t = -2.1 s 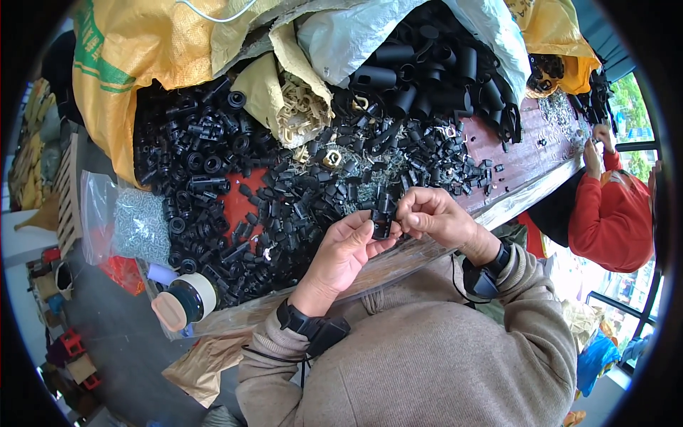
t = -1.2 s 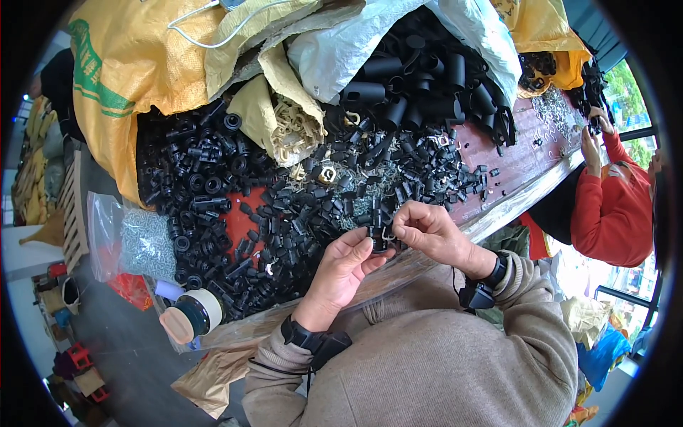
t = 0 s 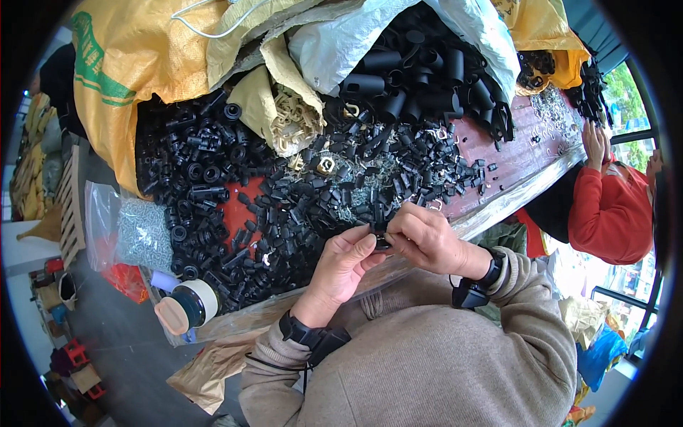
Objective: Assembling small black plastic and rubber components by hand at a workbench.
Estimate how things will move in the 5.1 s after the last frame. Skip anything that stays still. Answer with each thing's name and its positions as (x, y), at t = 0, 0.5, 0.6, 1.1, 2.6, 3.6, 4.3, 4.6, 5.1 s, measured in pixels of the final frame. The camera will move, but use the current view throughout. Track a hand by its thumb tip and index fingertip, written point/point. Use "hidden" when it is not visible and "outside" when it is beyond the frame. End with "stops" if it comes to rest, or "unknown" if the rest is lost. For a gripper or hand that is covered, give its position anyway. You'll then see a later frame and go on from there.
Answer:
black plastic valve core: (380, 234) (380, 232) (374, 236) (317, 212) (340, 217) (366, 224) (337, 223) (337, 218) (346, 224)
cream plastic clip: (326, 164) (326, 164) (326, 164) (332, 177) (364, 188) (366, 230) (339, 227) (338, 221) hidden
left hand: (369, 238)/(377, 228) (373, 244)/(381, 234) (364, 242)/(373, 232) (313, 225)/(322, 210) (334, 229)/(342, 219) (357, 232)/(368, 226) (329, 226)/(341, 216) (328, 221)/(339, 213) (332, 217)/(339, 209)
right hand: (392, 240)/(396, 233) (388, 247)/(398, 235) (383, 242)/(393, 230) (336, 181)/(343, 180) (370, 193)/(370, 186) (414, 202)/(414, 196) (437, 155)/(440, 146) (419, 170)/(415, 162) (355, 217)/(352, 203)

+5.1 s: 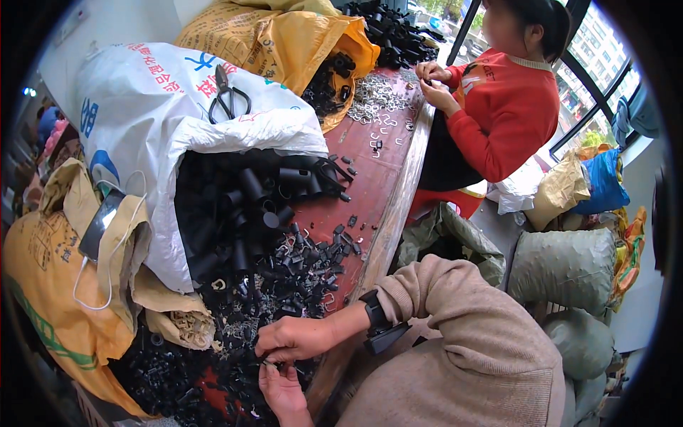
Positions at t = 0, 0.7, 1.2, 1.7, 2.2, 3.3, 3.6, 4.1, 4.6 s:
black plastic valve core: (275, 365) (279, 358) (283, 353) (291, 355) (290, 356) (282, 364) (283, 364) (293, 361) (295, 358)
cream plastic clip: hidden hidden (283, 356) (289, 359) (290, 362) (284, 363) (286, 363) (296, 362) (297, 359)
black plastic sleeve housing: hidden hidden hidden hidden hidden (309, 231) (309, 305) (308, 347) (308, 345)
left hand: (265, 365)/(268, 355) (271, 367)/(280, 359) (280, 362)/(286, 342) (292, 364)/(293, 345) (290, 366)/(288, 350) (287, 366)/(285, 355) (288, 366)/(286, 354) (296, 366)/(293, 354) (297, 360)/(298, 350)
right hand: (272, 362)/(263, 355) (293, 378)/(279, 359) (293, 362)/(272, 347) (302, 365)/(281, 349) (292, 279)/(279, 268) (317, 241)/(302, 217) (314, 315)/(298, 297) (314, 350)/(296, 346) (303, 352)/(291, 349)

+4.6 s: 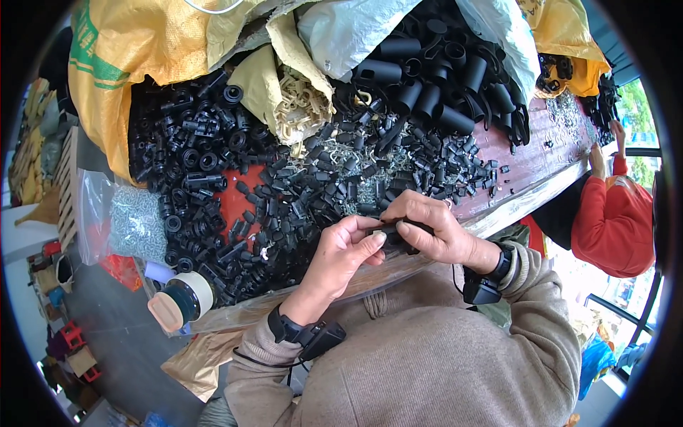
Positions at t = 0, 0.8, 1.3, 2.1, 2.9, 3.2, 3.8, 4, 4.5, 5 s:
black plastic sleeve housing: (409, 230) (418, 257) (447, 255) hidden hidden hidden hidden hidden hidden hidden
black plastic valve core: (204, 181) (204, 181) (204, 181) hidden (241, 190) (324, 227) (351, 221) (365, 229) (377, 232) (370, 232)
left hand: (382, 235)/(384, 226) (381, 237)/(377, 212) (385, 208)/(386, 188) (266, 162)/(256, 146) (254, 180)/(248, 178) (312, 208)/(327, 209) (366, 229)/(367, 220) (364, 233)/(375, 213) (394, 251)/(395, 224) (395, 237)/(391, 231)
right hand: (402, 233)/(388, 219) (440, 297)/(382, 247) (472, 254)/(424, 235) (479, 261)/(472, 246) (425, 207)/(424, 200) (422, 203)/(423, 200) (441, 186)/(441, 178) (423, 213)/(426, 204) (412, 223)/(416, 217) (397, 231)/(386, 221)

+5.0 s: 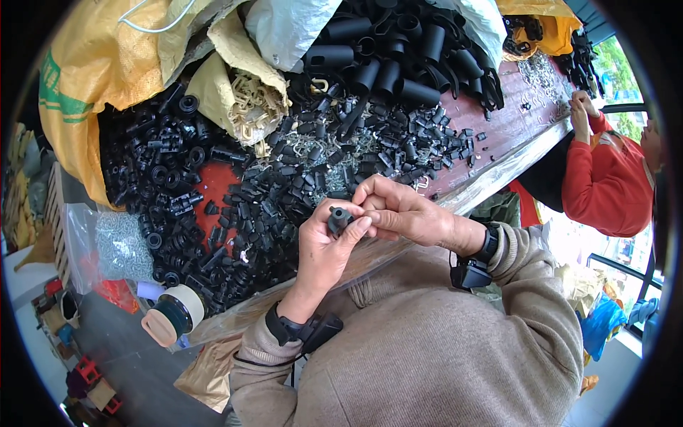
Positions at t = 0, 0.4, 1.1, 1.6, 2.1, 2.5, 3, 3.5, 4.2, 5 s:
black plastic valve core: (339, 221) (337, 223) (352, 221) (361, 231) (371, 222) (370, 217) (364, 220) (370, 221) (368, 219) (371, 225)
left hand: (368, 222)/(362, 216) (361, 217)/(356, 217) (343, 215)/(365, 204) (354, 225)/(370, 212) (364, 228)/(374, 211) (360, 225)/(373, 215) (353, 226)/(367, 214) (362, 225)/(374, 214) (359, 228)/(370, 213) (365, 231)/(373, 218)
right hand: (368, 215)/(356, 206) (365, 212)/(355, 209) (378, 230)/(377, 219) (380, 238)/(376, 232) (384, 233)/(386, 226) (424, 191)/(427, 178) (424, 185)/(428, 178) (397, 225)/(397, 217) (389, 225)/(395, 218) (386, 232)/(390, 228)

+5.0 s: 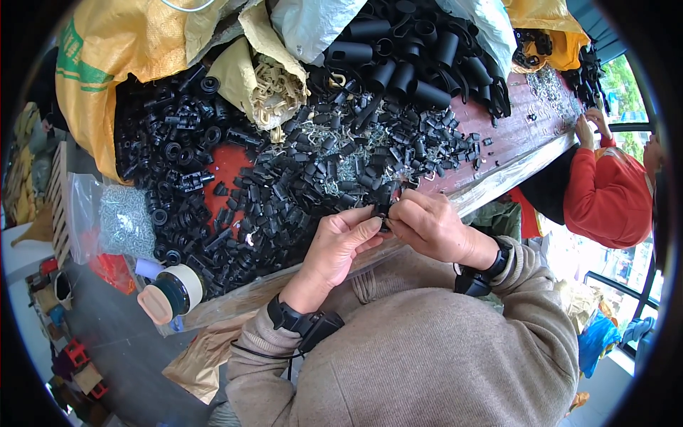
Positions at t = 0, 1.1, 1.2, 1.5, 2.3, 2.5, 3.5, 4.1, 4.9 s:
black plastic valve core: (383, 211) (292, 190) (297, 190) (336, 197) (336, 194) (337, 198) (324, 195) (326, 189) (350, 210)
cream plastic clip: hidden (308, 140) (314, 145) (345, 199) (339, 199) (339, 201) (325, 205) (327, 198) (347, 210)
left hand: (375, 221)/(382, 210) (287, 206)/(298, 193) (289, 206)/(301, 192) (326, 213)/(336, 196) (326, 209)/(335, 197) (325, 208)/(335, 198) (314, 210)/(328, 200) (317, 206)/(326, 192) (345, 217)/(356, 203)
right hand: (394, 224)/(399, 220) (313, 148)/(315, 142) (318, 153)/(321, 150) (350, 193)/(350, 194) (339, 186)/(345, 187) (334, 188)/(340, 190) (347, 132)/(340, 118) (352, 177)/(353, 170) (357, 236)/(354, 203)

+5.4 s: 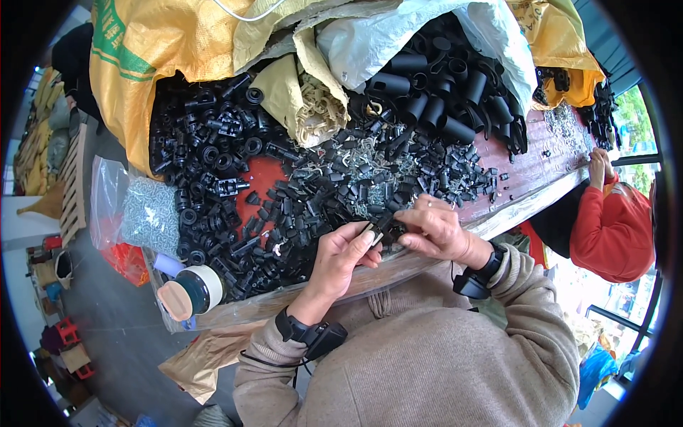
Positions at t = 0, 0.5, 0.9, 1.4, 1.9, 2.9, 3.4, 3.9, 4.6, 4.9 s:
black plastic valve core: (381, 226) (379, 225) (366, 226) (374, 239) (373, 230) hidden hidden hidden hidden hidden
black plastic sleeve housing: (457, 129) (457, 131) (457, 183) (408, 238) (398, 233) (461, 233) hidden hidden hidden hidden
black plastic valve core: (229, 187) (229, 187) (229, 187) (229, 187) (229, 187) (229, 187) (235, 181) (307, 225) (391, 229) (389, 231)
left hand: (368, 235)/(378, 230) (371, 237)/(372, 220) (365, 230)/(369, 214) (376, 240)/(377, 228) (382, 235)/(378, 217) (382, 244)/(362, 201) (240, 191)/(224, 168) (291, 220)/(302, 202) (412, 240)/(409, 224) (406, 233)/(403, 227)
right hand: (401, 241)/(402, 219) (460, 142)/(465, 123) (461, 200)/(451, 167) (414, 249)/(399, 222) (403, 235)/(390, 213) (461, 254)/(446, 216) (515, 263)/(519, 258) (448, 211)/(452, 206) (424, 226)/(422, 230) (416, 230)/(412, 235)

